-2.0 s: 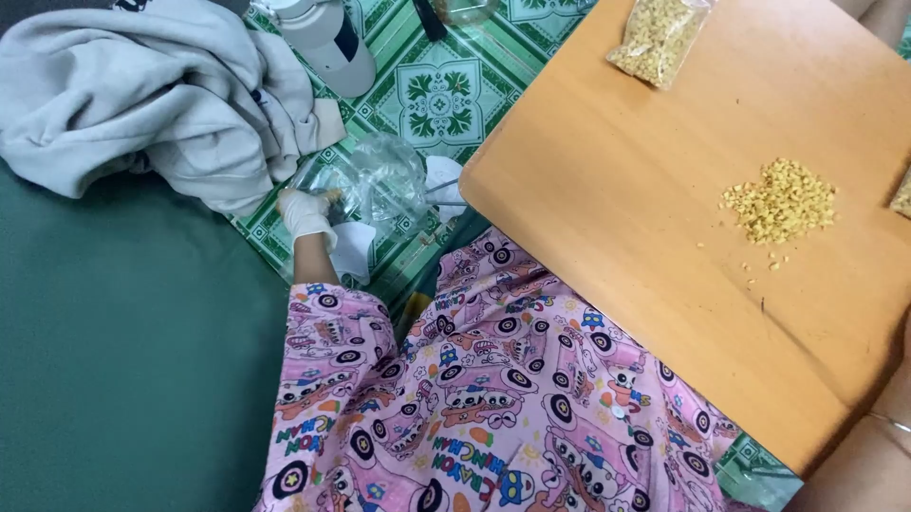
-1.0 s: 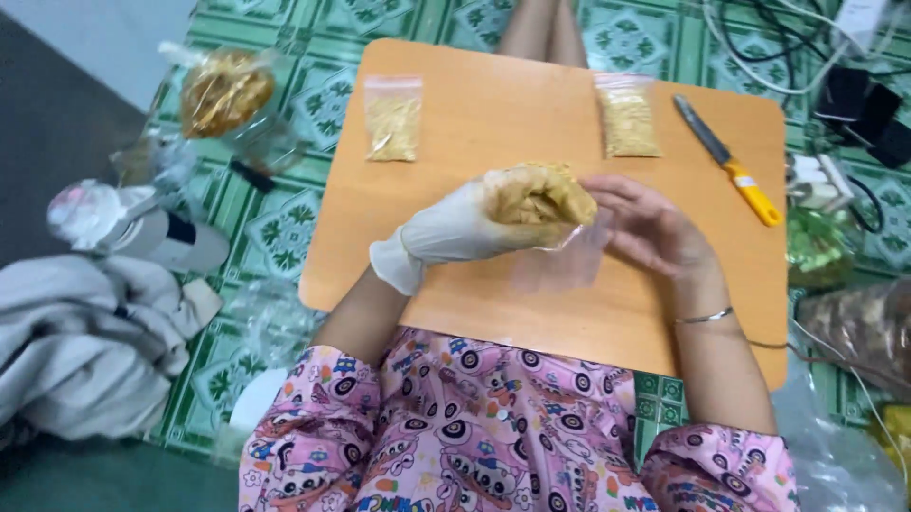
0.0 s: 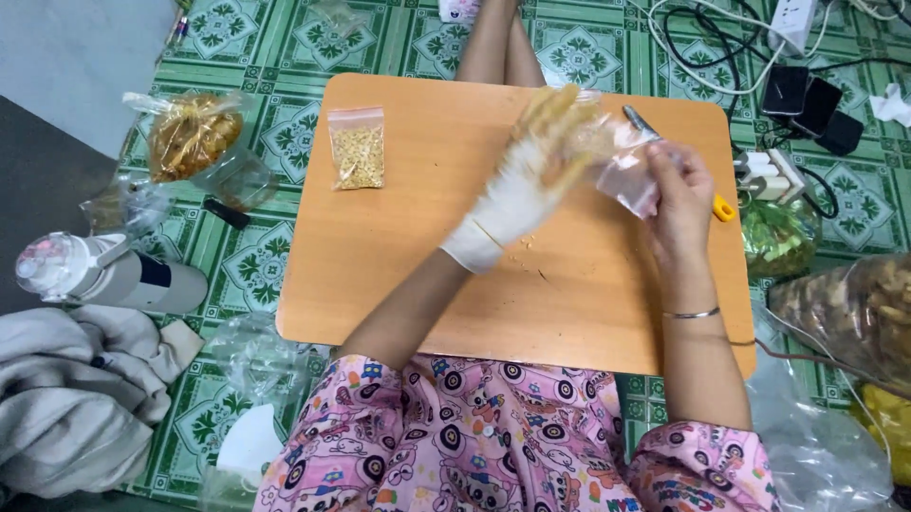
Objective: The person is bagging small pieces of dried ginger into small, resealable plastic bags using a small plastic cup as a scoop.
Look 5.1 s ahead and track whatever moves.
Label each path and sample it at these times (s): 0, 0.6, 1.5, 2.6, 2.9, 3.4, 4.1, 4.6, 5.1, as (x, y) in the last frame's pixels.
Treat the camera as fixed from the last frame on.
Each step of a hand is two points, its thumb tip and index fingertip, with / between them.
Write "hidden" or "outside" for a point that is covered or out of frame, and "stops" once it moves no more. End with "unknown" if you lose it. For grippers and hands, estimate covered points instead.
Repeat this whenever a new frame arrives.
clear zip bag, initially empty: (623, 159) (656, 151) (634, 144) (630, 149) (627, 151) (627, 153) (626, 152) (627, 155) (523, 133)
zip bag filled with ginger pieces: (357, 149) (357, 149) (381, 133) (391, 134) (393, 132) (391, 131) (429, 131) stops
left hand: (601, 157)/(595, 120) (604, 198)/(593, 183) (408, 189)/(397, 164) (406, 193)/(394, 159) (408, 193)/(396, 149) (413, 195)/(394, 144) (409, 146)/(390, 105) (410, 158)/(391, 117) (556, 211)/(558, 199)
right hand: (658, 154)/(660, 154) (624, 165)/(626, 169) (660, 149)/(658, 149) (652, 150)/(653, 150) (649, 150)/(650, 152) (650, 151)/(650, 151) (650, 151)/(651, 152) (660, 148)/(655, 147) (560, 162)/(565, 162)

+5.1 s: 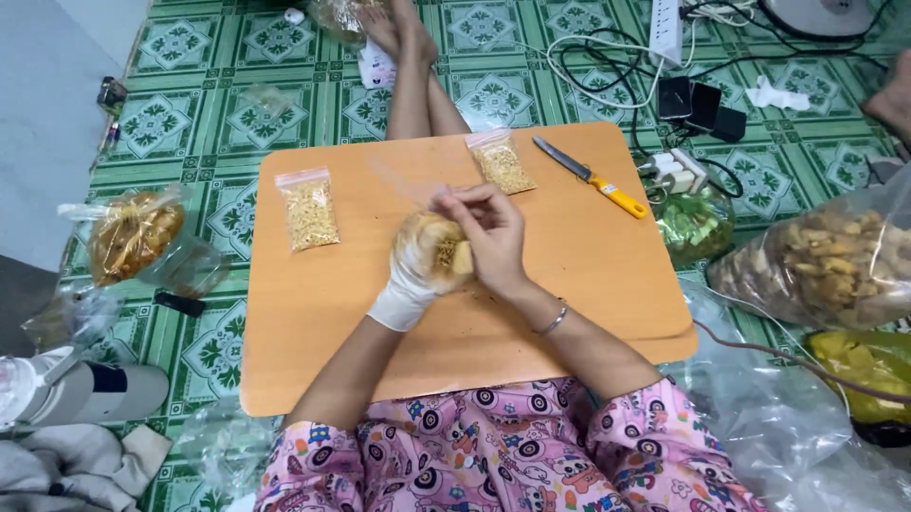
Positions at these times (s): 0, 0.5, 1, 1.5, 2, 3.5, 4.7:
clear zip bag, initially empty: (410, 182) (419, 170) (418, 173) (412, 185) (415, 175) (444, 169) (437, 171)
left hand: (462, 243)/(460, 232) (418, 221)/(419, 219) (428, 226)/(419, 220) (431, 222)/(420, 219) (428, 221)/(424, 219) (443, 222)/(439, 228) (444, 219)/(437, 226)
right hand: (447, 201)/(453, 200) (426, 230)/(417, 212) (428, 233)/(419, 217) (433, 226)/(430, 211) (432, 226)/(425, 216) (442, 224)/(451, 218) (446, 217)/(457, 224)

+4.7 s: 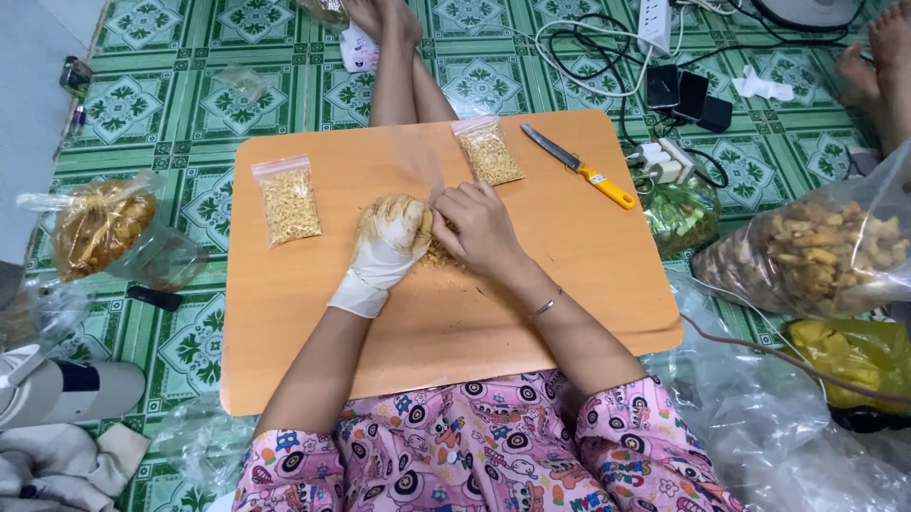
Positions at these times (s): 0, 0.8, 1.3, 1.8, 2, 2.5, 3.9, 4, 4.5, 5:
clear zip bag, initially empty: (420, 162) (402, 161) (407, 182) (435, 155) (436, 162) (403, 188) (397, 193) (399, 192) (407, 197) (398, 196)
left hand: (428, 212)/(420, 220) (415, 200)/(416, 215) (430, 210)/(433, 206) (417, 199)/(405, 176) (419, 192)/(405, 154) (420, 204)/(422, 170) (419, 196)/(394, 157) (419, 197)/(394, 158) (424, 192)/(405, 165) (420, 195)/(394, 159)
right hand: (431, 211)/(441, 218) (439, 203)/(426, 197) (438, 201)/(426, 201) (449, 185)/(446, 180) (440, 195)/(438, 191) (427, 212)/(430, 211) (438, 240)/(442, 220) (447, 241)/(453, 225) (502, 248)/(509, 247) (525, 333)/(538, 344)

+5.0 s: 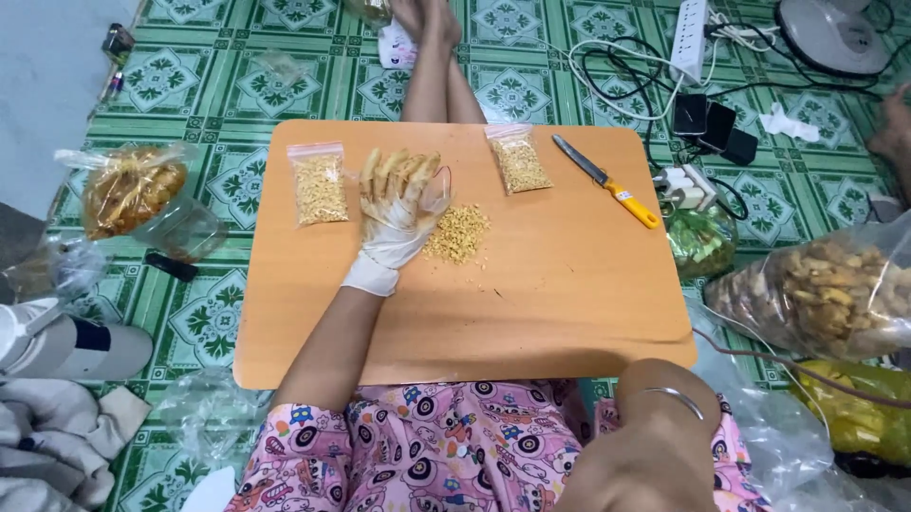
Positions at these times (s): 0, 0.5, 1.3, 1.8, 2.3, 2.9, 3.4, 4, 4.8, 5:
clear zip bag, initially empty: (434, 189) (433, 195) (546, 209) (594, 194) (589, 196) (589, 195) (563, 192) (555, 201) (515, 228) (504, 225)
pile of dried ginger pieces: (457, 233) (457, 233) (457, 233) (480, 239) (483, 235) (477, 237) (479, 236) (476, 234) (466, 228) (462, 228)
left hand: (454, 191)/(436, 153) (476, 195)/(426, 157) (459, 296)/(445, 188) (497, 293)/(480, 194) (497, 251)/(496, 216) (500, 284)/(501, 211) (494, 251)/(496, 214) (493, 270)/(493, 198) (444, 191)/(460, 180) (434, 185)/(462, 179)
right hand: (540, 337)/(552, 348) (483, 253)/(484, 167) (532, 209)/(535, 164) (638, 152)/(585, 155) (630, 153)/(582, 156) (627, 152)/(580, 154) (535, 208)/(560, 159) (529, 222)/(543, 174) (504, 254)/(504, 211) (493, 252)/(493, 209)

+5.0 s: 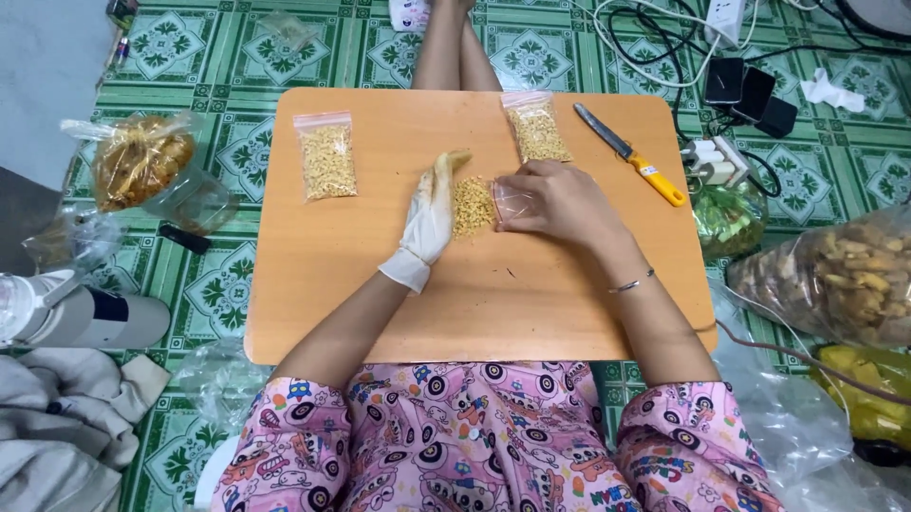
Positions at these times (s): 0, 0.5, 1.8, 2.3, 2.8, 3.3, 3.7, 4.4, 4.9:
clear zip bag, initially empty: (517, 202) (499, 204) (509, 186) (527, 184) (552, 174) (547, 174) stops
pile of dried ginger pieces: (471, 205) (464, 208) (473, 211) (481, 207) (485, 219) stops
left hand: (442, 159)/(472, 153) (431, 158)/(472, 148) (450, 130)/(493, 117) (496, 244)/(483, 143) (507, 239)/(500, 169) (506, 224)/(501, 186) (506, 223)/(494, 200) (502, 220)/(495, 203) (500, 219)/(497, 190)
right hand: (504, 231)/(506, 185) (487, 232)/(487, 187) (485, 211)/(496, 159) (501, 196)/(511, 148) (535, 188)/(544, 131) (530, 189)/(537, 135) stops

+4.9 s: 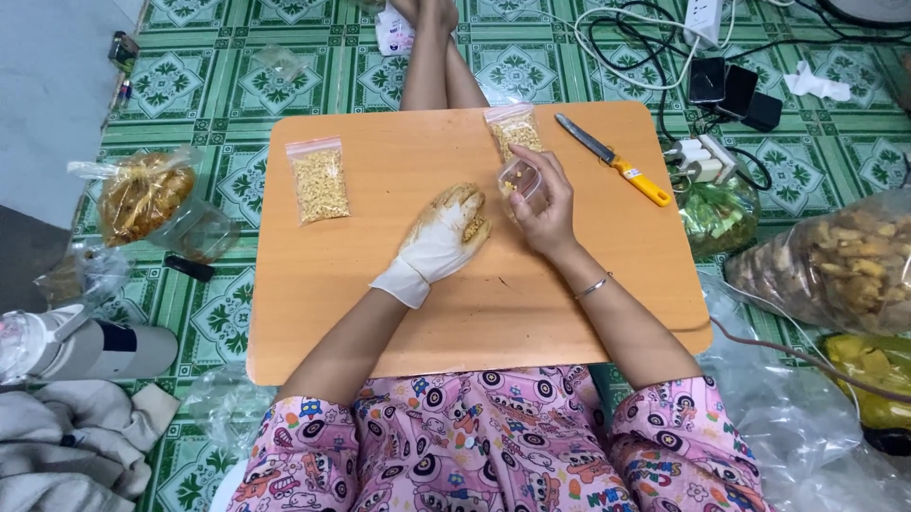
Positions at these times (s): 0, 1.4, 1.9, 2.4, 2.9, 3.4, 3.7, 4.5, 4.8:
clear zip bag, initially empty: (521, 182) (518, 184) (512, 185) (518, 213) (502, 215) (485, 216) (479, 216) stops
pile of dried ginger pieces: (471, 223) (476, 222) (475, 222) (471, 221) (467, 220) (452, 219) (450, 218) (451, 219) (454, 226)
left hand: (488, 227)/(482, 199) (492, 228)/(485, 214) (490, 232)/(477, 215) (483, 216)/(472, 220) (462, 190)/(469, 209) (447, 159)/(457, 170) (439, 162)/(466, 164) (416, 154)/(447, 132) (414, 154)/(449, 134)
right hand: (505, 197)/(510, 146) (501, 197)/(507, 150) (497, 198)/(499, 159) (506, 241)/(505, 198) (490, 246)/(489, 200) (472, 245)/(472, 198) (465, 244)/(466, 199) (457, 234)/(458, 187) (462, 231)/(465, 183)

